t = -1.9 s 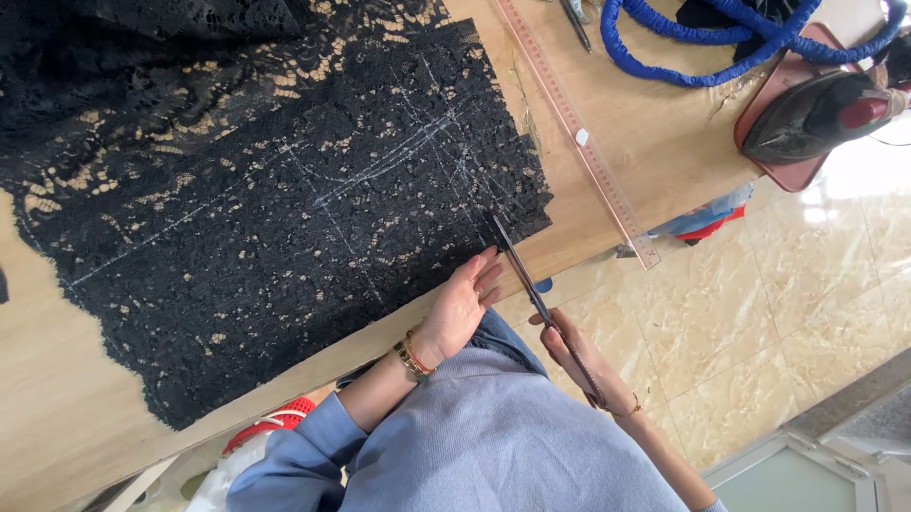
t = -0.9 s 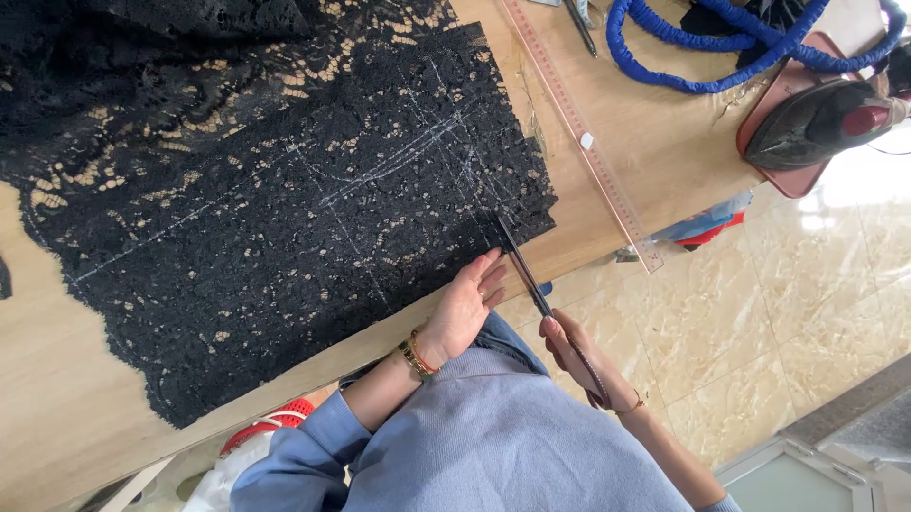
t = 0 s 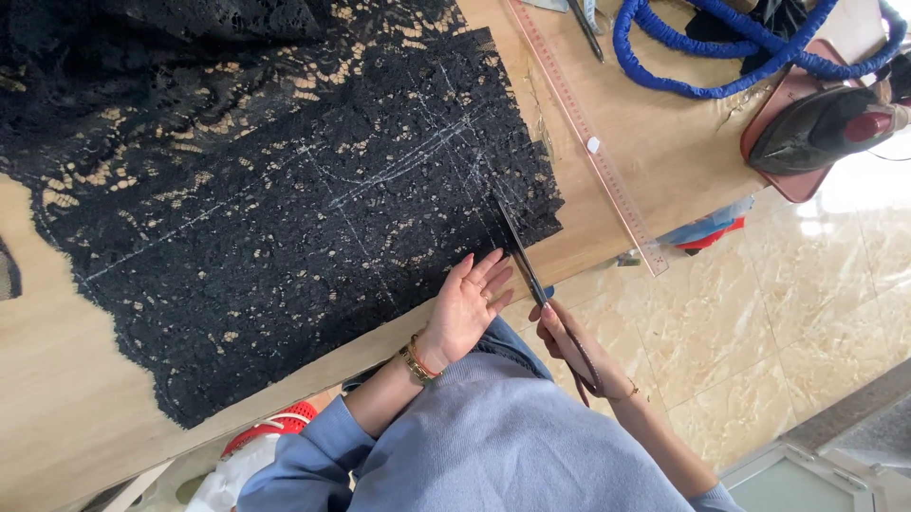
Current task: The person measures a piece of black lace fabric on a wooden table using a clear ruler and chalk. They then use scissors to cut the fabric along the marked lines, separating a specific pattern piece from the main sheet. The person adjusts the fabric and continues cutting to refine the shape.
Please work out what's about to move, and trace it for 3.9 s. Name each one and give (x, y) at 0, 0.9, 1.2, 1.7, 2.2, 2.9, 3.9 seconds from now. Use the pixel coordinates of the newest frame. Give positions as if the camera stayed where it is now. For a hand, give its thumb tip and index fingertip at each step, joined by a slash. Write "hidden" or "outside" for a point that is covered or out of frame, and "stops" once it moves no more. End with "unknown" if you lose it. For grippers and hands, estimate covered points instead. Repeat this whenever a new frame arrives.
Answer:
large tailor's scissors: (541, 299) (530, 297) (525, 294) (510, 279) (511, 276) (510, 276) (485, 264)
black lace fabric: (282, 185) (282, 160) (279, 145) (285, 122) (280, 119) (285, 115) (283, 110)
left hand: (470, 257)/(500, 248) (436, 252)/(476, 245) (425, 248)/(466, 242) (420, 236)/(463, 233) (407, 229)/(452, 227) (397, 223)/(441, 224) (387, 220)/(433, 222)
right hand: (545, 304)/(530, 324) (532, 298)/(521, 325) (526, 295)/(514, 321) (508, 277)/(490, 298) (507, 275)/(498, 296) (508, 276)/(500, 302) (483, 261)/(463, 281)

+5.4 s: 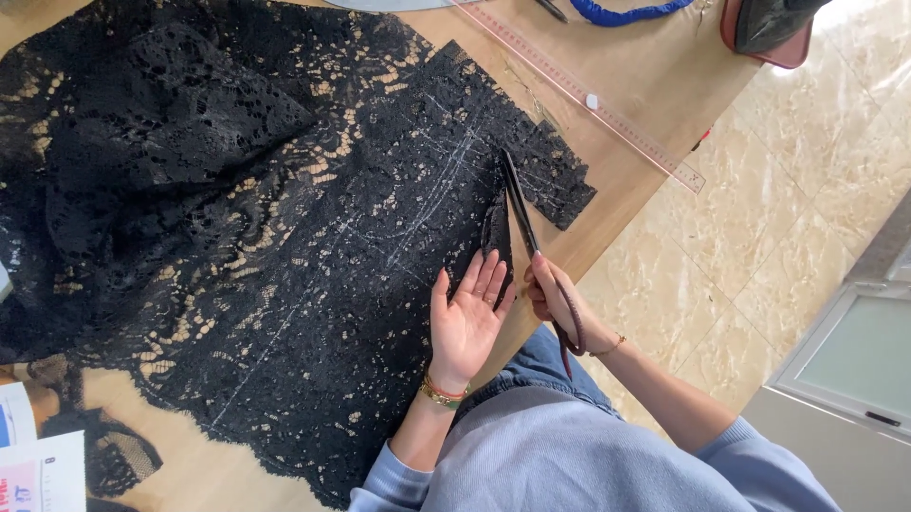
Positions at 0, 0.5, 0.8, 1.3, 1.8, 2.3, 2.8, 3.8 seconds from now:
large tailor's scissors: (537, 256) (543, 254) (587, 225) (590, 188) (582, 180) (594, 177) (584, 178) (594, 174)
black lace fabric: (310, 213) (309, 222) (313, 231) (324, 237) (321, 235) (318, 230) stops
left hand: (444, 268)/(482, 250) (453, 267)/(488, 247) (540, 258)/(536, 232) (518, 201)/(475, 174) (519, 201)/(473, 174) (508, 173)/(471, 141) (510, 166)/(467, 134) (511, 165)/(460, 136)
right hand: (537, 252)/(524, 280) (547, 249)/(532, 278) (590, 210)/(588, 255) (594, 188)/(598, 216) (582, 184)/(592, 205) (602, 171)/(602, 209) (584, 180)/(592, 205) (592, 175)/(613, 201)

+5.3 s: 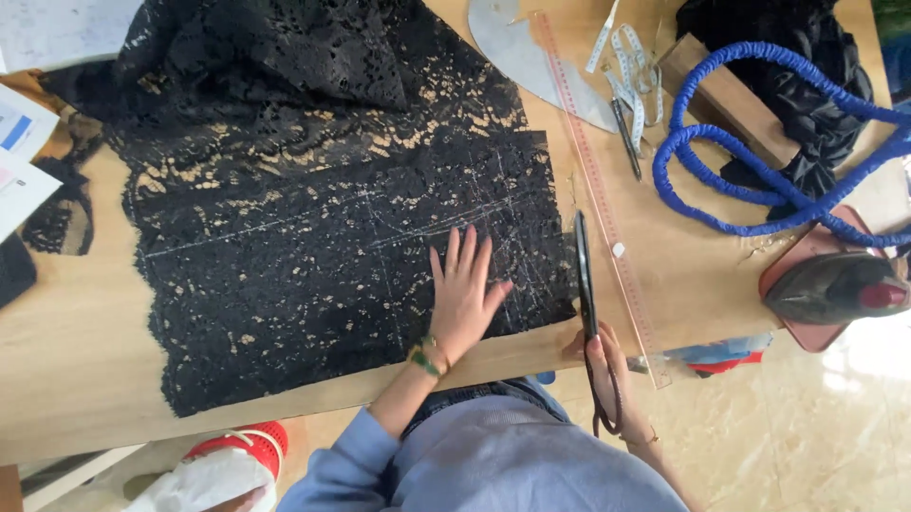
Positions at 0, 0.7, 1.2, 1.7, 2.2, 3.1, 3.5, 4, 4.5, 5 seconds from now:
large tailor's scissors: (589, 324) (628, 236) (656, 179) (638, 192) (612, 166) (612, 171) (597, 166) (593, 165) stops
black lace fabric: (342, 189) (334, 199) (355, 204) stops
left hand: (513, 282)/(490, 238) (508, 347)/(488, 304) (533, 248)/(518, 237) (517, 235)/(505, 226) (512, 236)/(505, 228) (511, 231)/(511, 230) stops
right hand: (596, 337)/(572, 353) (635, 241)/(615, 252) (671, 203)/(665, 210) (659, 202)/(638, 216) (632, 168)/(644, 175) (622, 163)/(611, 194) (609, 170)/(613, 185) (605, 174)/(617, 175) (598, 173)/(622, 164) (600, 170)/(593, 184)

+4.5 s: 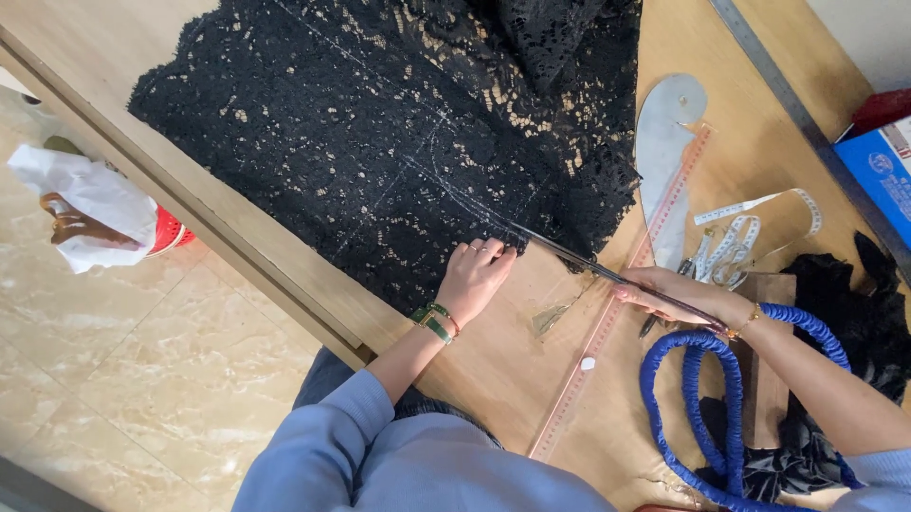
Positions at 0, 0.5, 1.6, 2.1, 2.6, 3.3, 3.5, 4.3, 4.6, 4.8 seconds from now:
large tailor's scissors: (616, 277) (612, 275) (578, 266) (572, 264) (567, 265) (569, 266) (567, 266) (559, 271) (560, 279) (547, 271)
black lace fabric: (423, 108) (418, 106) (418, 109) (415, 109) (414, 110) (415, 111) (415, 111) (412, 110) (406, 109) (404, 105)
left hand: (509, 254)/(512, 253) (509, 255)/(512, 255) (507, 255)/(510, 255) (507, 255)/(509, 256) (508, 257)/(509, 256) (507, 256)/(507, 258) (507, 255)/(507, 258) (481, 263)/(480, 260) (454, 275)/(449, 275) (448, 277)/(442, 277)
right hand: (613, 288)/(636, 303) (617, 286)/(601, 293) (575, 269)/(595, 292) (566, 265)/(581, 289) (565, 265)/(575, 294) (563, 266)/(583, 289) (561, 268)/(586, 290) (552, 276)/(573, 305) (555, 276)/(570, 312) (537, 271)/(549, 304)

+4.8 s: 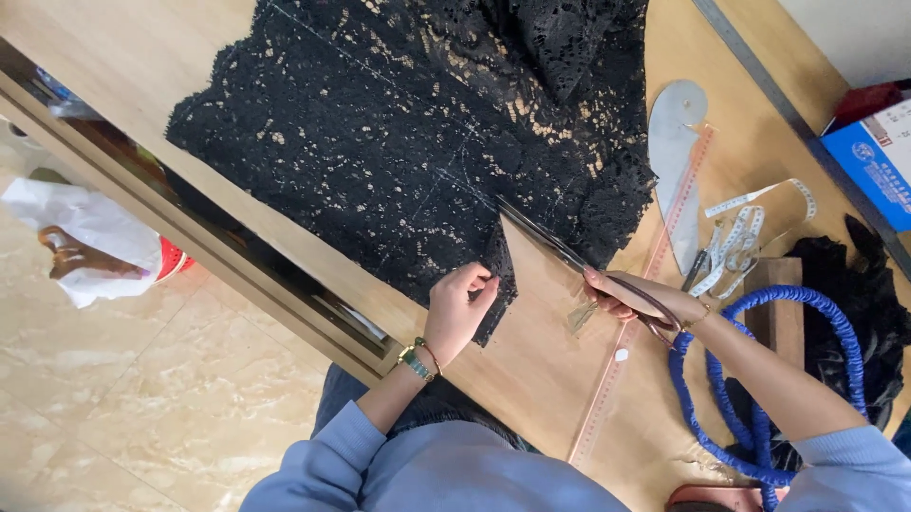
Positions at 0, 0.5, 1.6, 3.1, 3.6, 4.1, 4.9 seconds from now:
large tailor's scissors: (587, 269) (566, 265) (536, 269) (493, 260) (483, 265) (468, 260) (445, 235)
black lace fabric: (447, 121) (444, 122) (432, 113) (427, 83) (429, 73) stops
left hand: (497, 281)/(489, 281) (484, 284)/(477, 287) (435, 276)/(428, 278) (357, 201)/(355, 204) (332, 148)/(332, 148) (329, 141)/(325, 140) (328, 142)/(323, 141)
right hand: (578, 269)/(590, 300) (557, 266)/(571, 296) (527, 267)/(543, 300) (490, 257)/(487, 292) (474, 268)/(489, 297) (463, 259)/(468, 289) (444, 228)/(426, 263)

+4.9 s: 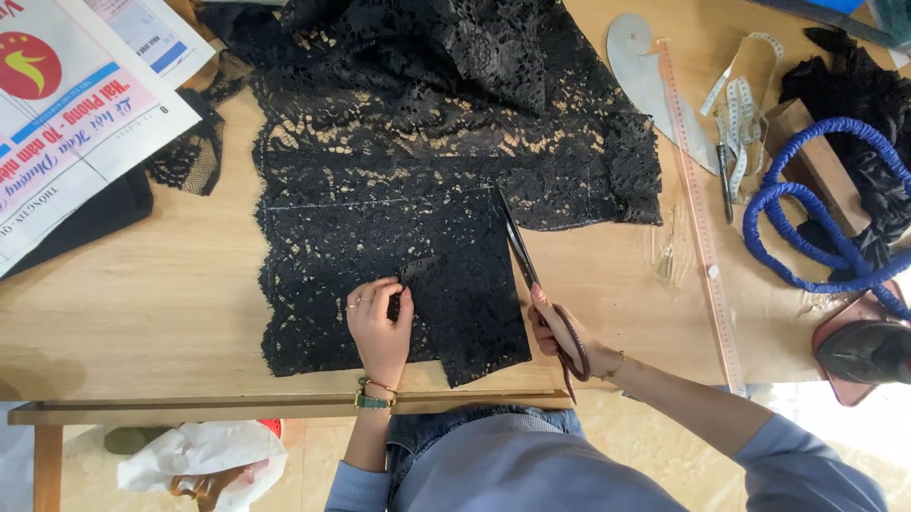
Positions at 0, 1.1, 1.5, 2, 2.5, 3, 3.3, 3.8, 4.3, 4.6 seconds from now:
large tailor's scissors: (535, 287) (525, 275) (548, 272) (593, 219) (585, 165) (568, 157) (566, 158) (579, 157) (619, 164) (621, 166)
left hand: (405, 289)/(402, 291) (405, 289)/(402, 292) (423, 287)/(421, 290) (522, 240)/(509, 213) (524, 242)/(511, 209) (524, 239)/(511, 207) (524, 238)/(510, 206) (526, 234)/(501, 210) (495, 190)/(479, 194) (489, 190)/(481, 197)
right hand: (532, 283)/(537, 319) (522, 268)/(522, 307) (555, 265)/(536, 288) (608, 208)/(582, 219) (600, 162)/(574, 180) (577, 162)/(567, 178) (567, 163)/(560, 158) (583, 156)/(574, 177) (649, 152)/(613, 188) (650, 154)/(609, 185)

